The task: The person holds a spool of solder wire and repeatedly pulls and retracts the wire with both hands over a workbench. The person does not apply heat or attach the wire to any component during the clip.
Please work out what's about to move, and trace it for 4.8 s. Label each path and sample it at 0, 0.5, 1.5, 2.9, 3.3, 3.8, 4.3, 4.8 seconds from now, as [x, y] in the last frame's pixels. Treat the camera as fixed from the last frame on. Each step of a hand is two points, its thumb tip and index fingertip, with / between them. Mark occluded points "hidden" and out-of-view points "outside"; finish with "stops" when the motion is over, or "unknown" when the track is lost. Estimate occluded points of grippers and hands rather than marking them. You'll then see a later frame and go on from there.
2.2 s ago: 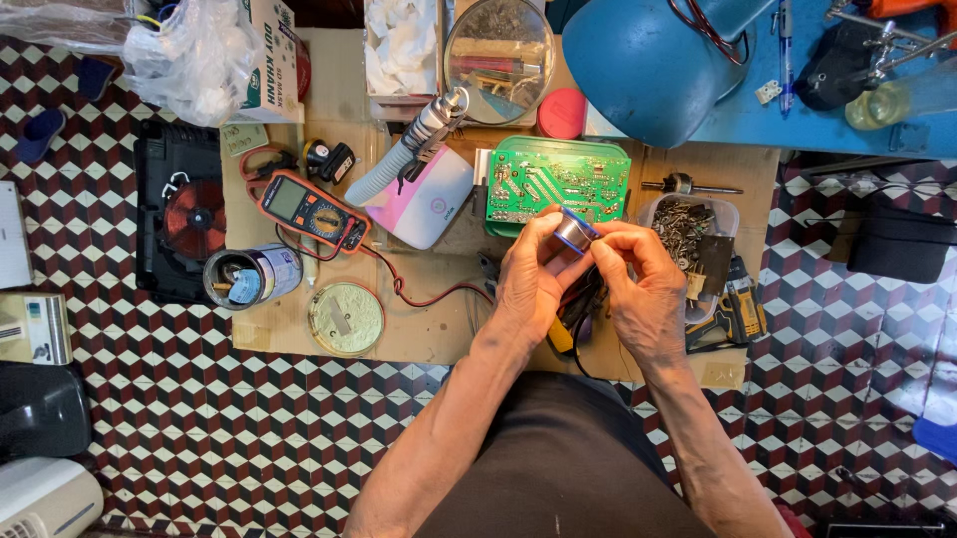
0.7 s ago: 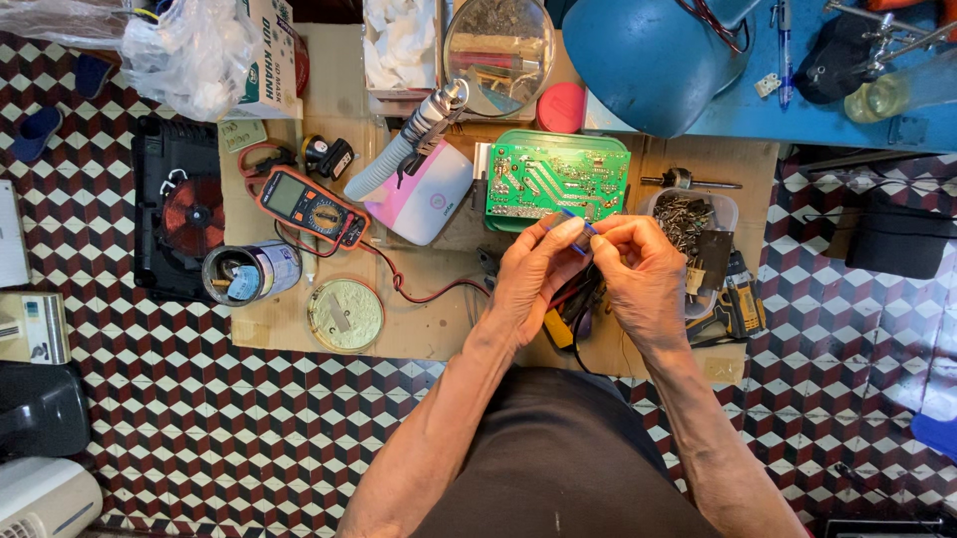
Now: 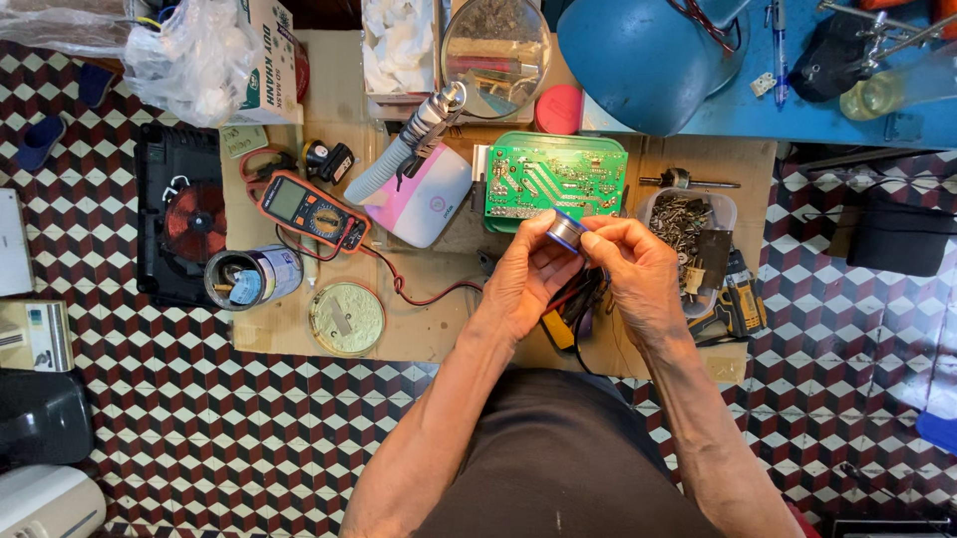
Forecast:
blue spool of solder wire: [565, 232] [566, 221] [568, 217] [586, 215] [567, 206] [569, 210] [578, 218] [581, 223]
left hand: [541, 220]/[557, 224] [539, 211]/[563, 215] [549, 204]/[560, 212] [595, 243]/[582, 195] [580, 224]/[558, 187] [579, 229]/[561, 192] [577, 222]/[570, 206] [555, 212]/[571, 216]
right hand: [588, 241]/[587, 242] [588, 226]/[587, 228] [586, 222]/[588, 228] [600, 222]/[595, 213] [608, 239]/[606, 239] [601, 248]/[598, 249] [602, 245]/[601, 248] [604, 240]/[599, 225]

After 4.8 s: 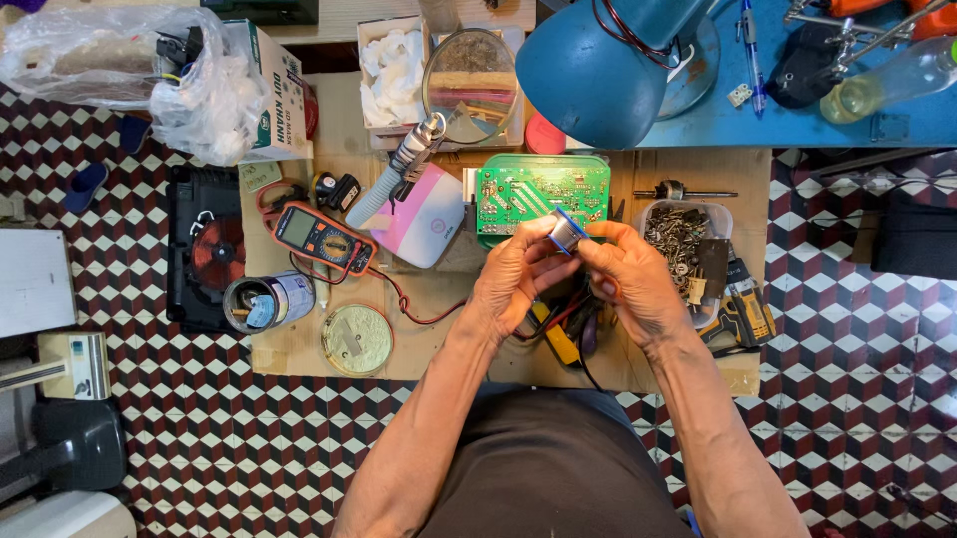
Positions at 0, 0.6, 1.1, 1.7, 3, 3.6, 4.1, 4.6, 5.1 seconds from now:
blue spool of solder wire: [567, 232] [564, 233] [569, 216] [566, 208] [563, 227] [565, 225] [562, 220] stops
left hand: [538, 223]/[558, 225] [533, 223]/[561, 233] [576, 249]/[554, 194] [571, 233]/[556, 190] [574, 251]/[547, 204] [574, 245]/[548, 206] [571, 245]/[547, 201] stops
right hand: [589, 247]/[586, 232] [587, 237]/[575, 247] [590, 224]/[577, 226] [586, 228]/[575, 226] [588, 239]/[577, 224] [583, 248]/[588, 249] [595, 241]/[591, 228] [589, 236]/[582, 215] [578, 229]/[578, 222]

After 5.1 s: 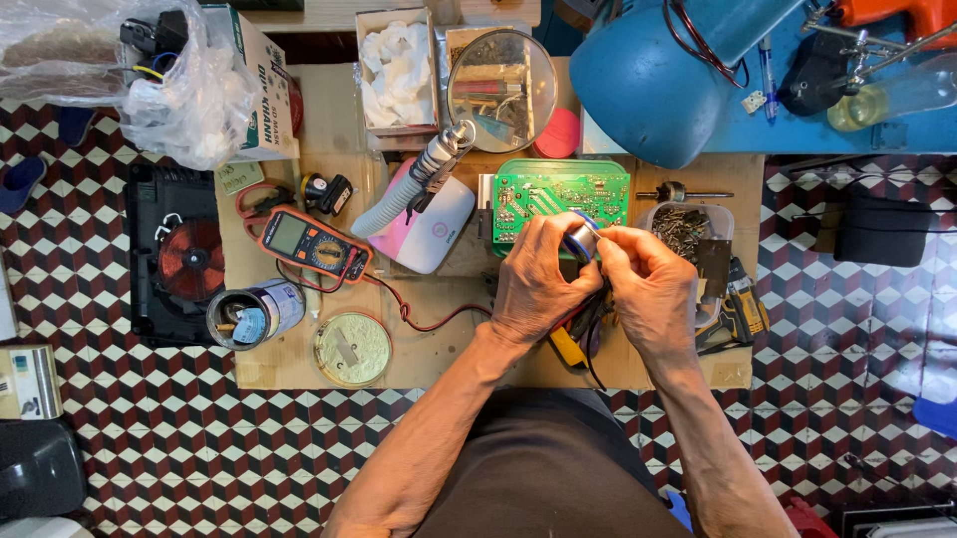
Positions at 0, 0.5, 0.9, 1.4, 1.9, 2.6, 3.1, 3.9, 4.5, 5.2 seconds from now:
left hand: [589, 260]/[576, 223] [598, 258]/[580, 224] [601, 259]/[582, 225] [598, 265]/[578, 225] [591, 268]/[571, 229] [579, 257]/[561, 216] [564, 242]/[564, 219] [551, 228]/[555, 218] [574, 247]/[565, 227] [583, 271]/[566, 219]
right hand: [604, 245]/[600, 236] [604, 249]/[604, 231] [606, 247]/[602, 232] [607, 251]/[605, 240] [607, 256]/[605, 256] [606, 260]/[602, 275] [597, 262]/[600, 246] [586, 259]/[588, 246] [588, 258]/[587, 251] [599, 257]/[595, 251]

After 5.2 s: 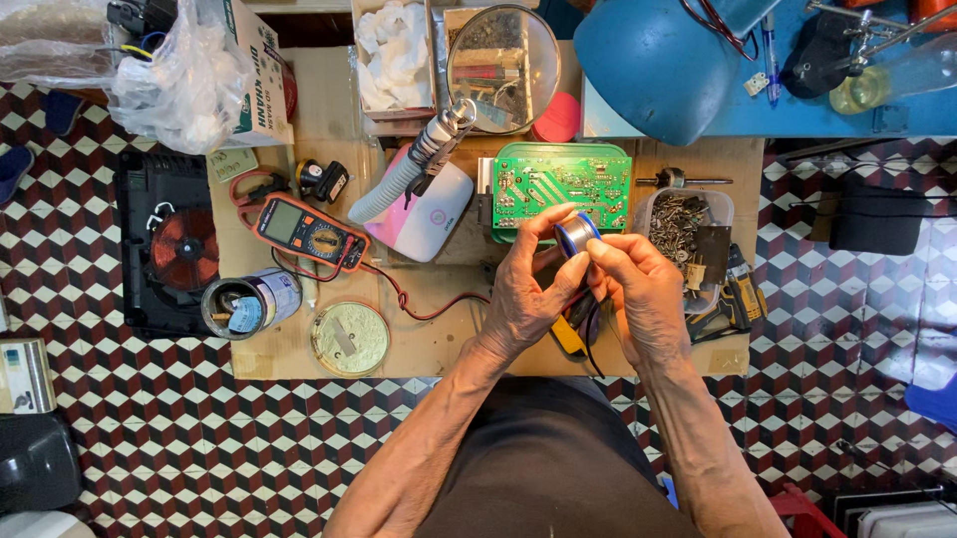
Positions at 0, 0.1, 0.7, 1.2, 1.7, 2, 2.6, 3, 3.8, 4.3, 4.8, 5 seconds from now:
left hand: [584, 261]/[568, 208] [586, 265]/[571, 210] [572, 256]/[555, 208] [579, 262]/[563, 218] [578, 253]/[566, 212] [576, 250]/[564, 213] [561, 236]/[566, 219] [569, 237]/[565, 219] [540, 220]/[547, 219] [540, 216]/[545, 214] [543, 214]/[553, 222] [538, 206]/[559, 230]
right hand: [600, 248]/[596, 242] [602, 247]/[597, 241] [597, 263]/[602, 252] [601, 263]/[599, 263] [597, 266]/[593, 270] [594, 258]/[589, 264] [595, 254]/[591, 261] [591, 252]/[591, 262] [590, 254]/[586, 263] [591, 261]/[585, 268] [593, 249]/[588, 258] [591, 239]/[588, 239]

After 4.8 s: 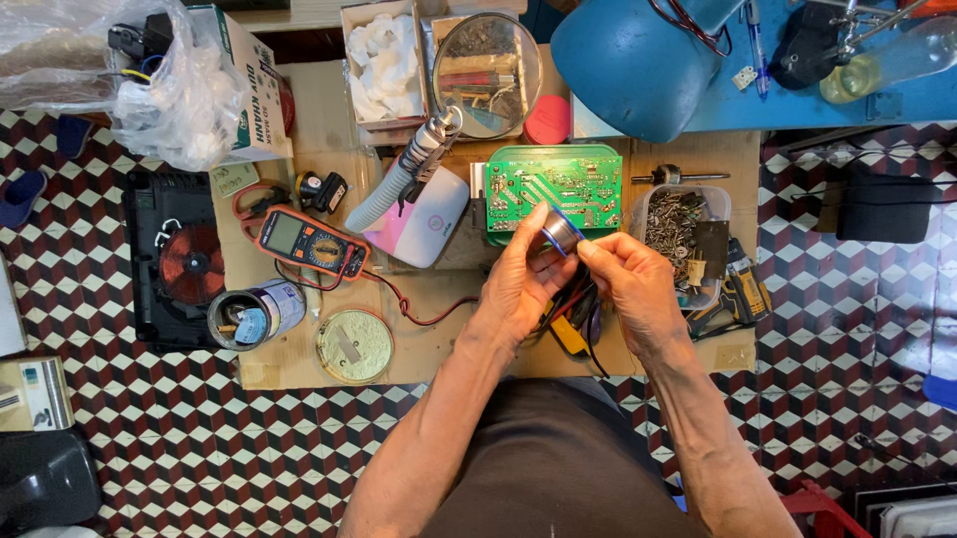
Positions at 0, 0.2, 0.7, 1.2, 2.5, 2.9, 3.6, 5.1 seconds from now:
left hand: [536, 215]/[548, 222] [531, 208]/[555, 230] [546, 204]/[572, 231] [568, 254]/[569, 211] [573, 268]/[549, 215] [557, 230]/[553, 206] [539, 217]/[537, 211] [532, 216]/[547, 224]
right hand: [588, 247]/[583, 257] [585, 237]/[583, 238] [600, 231]/[572, 214] [596, 234]/[572, 220] [582, 234]/[565, 235] [582, 237]/[566, 231] [575, 243]/[556, 231] [571, 243]/[566, 241]

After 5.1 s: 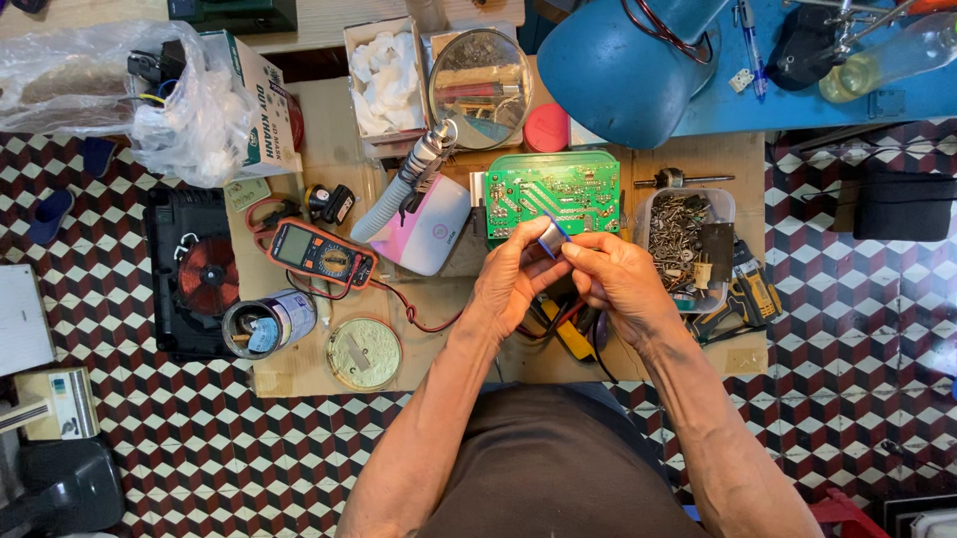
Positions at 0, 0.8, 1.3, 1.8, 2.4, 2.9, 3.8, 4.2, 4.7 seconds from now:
blue spool of solder wire: [552, 236] [567, 239] [574, 237] [563, 235] [566, 246] [560, 243] [560, 234] stops
left hand: [534, 222]/[550, 229] [552, 220]/[553, 229] [586, 265]/[567, 210] [577, 255]/[554, 215] [571, 268]/[563, 224] [569, 260]/[552, 217] [574, 252]/[552, 214] [573, 251]/[554, 218] [564, 240]/[556, 217]
right hand: [573, 248]/[569, 246] [580, 251]/[566, 227] [590, 254]/[578, 222] [592, 265]/[604, 232] [608, 246]/[606, 251] [606, 256]/[604, 261] [590, 259]/[587, 265] [589, 253]/[586, 258] [587, 250]/[585, 258]

